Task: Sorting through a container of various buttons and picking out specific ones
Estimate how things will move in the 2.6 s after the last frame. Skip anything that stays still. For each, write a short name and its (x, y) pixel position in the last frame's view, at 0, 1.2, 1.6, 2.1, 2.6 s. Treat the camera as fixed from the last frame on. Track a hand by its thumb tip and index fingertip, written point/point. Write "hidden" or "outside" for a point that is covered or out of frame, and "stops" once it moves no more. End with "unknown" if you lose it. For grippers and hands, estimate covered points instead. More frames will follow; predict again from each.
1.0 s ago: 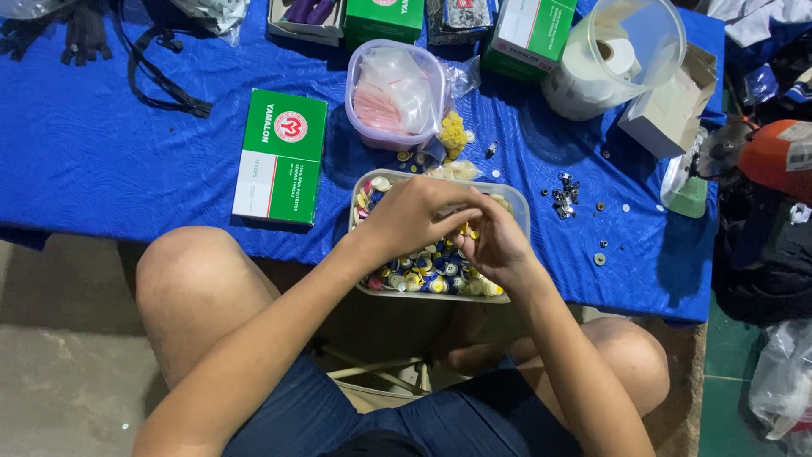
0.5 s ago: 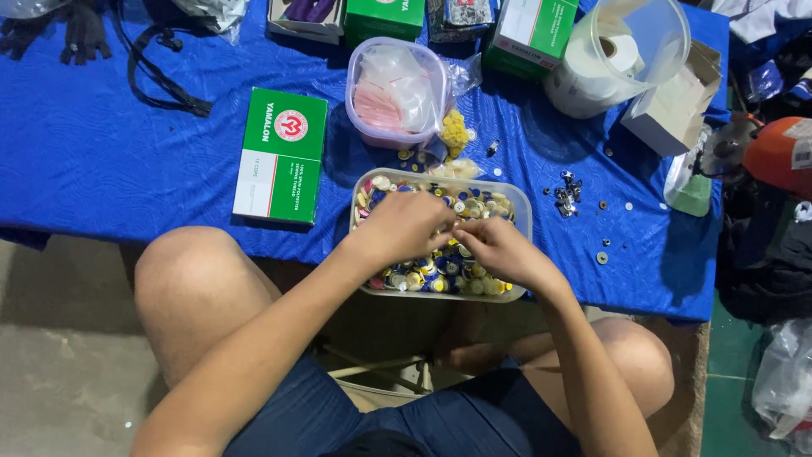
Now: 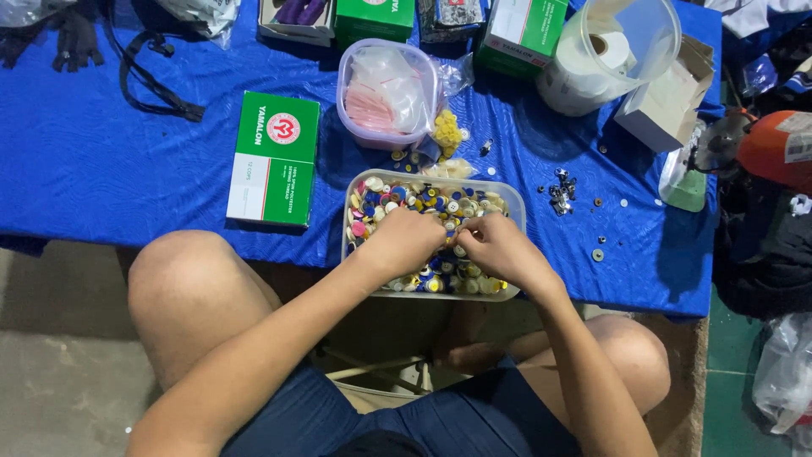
left hand: (424, 241)/(425, 243) (436, 211)/(447, 204) (435, 199)/(448, 194) (437, 197)/(444, 192) (450, 218)/(450, 225)
right hand: (465, 237)/(456, 244) (449, 197)/(435, 212) (454, 210)/(439, 207) (458, 203)/(440, 206) (451, 202)/(443, 204)

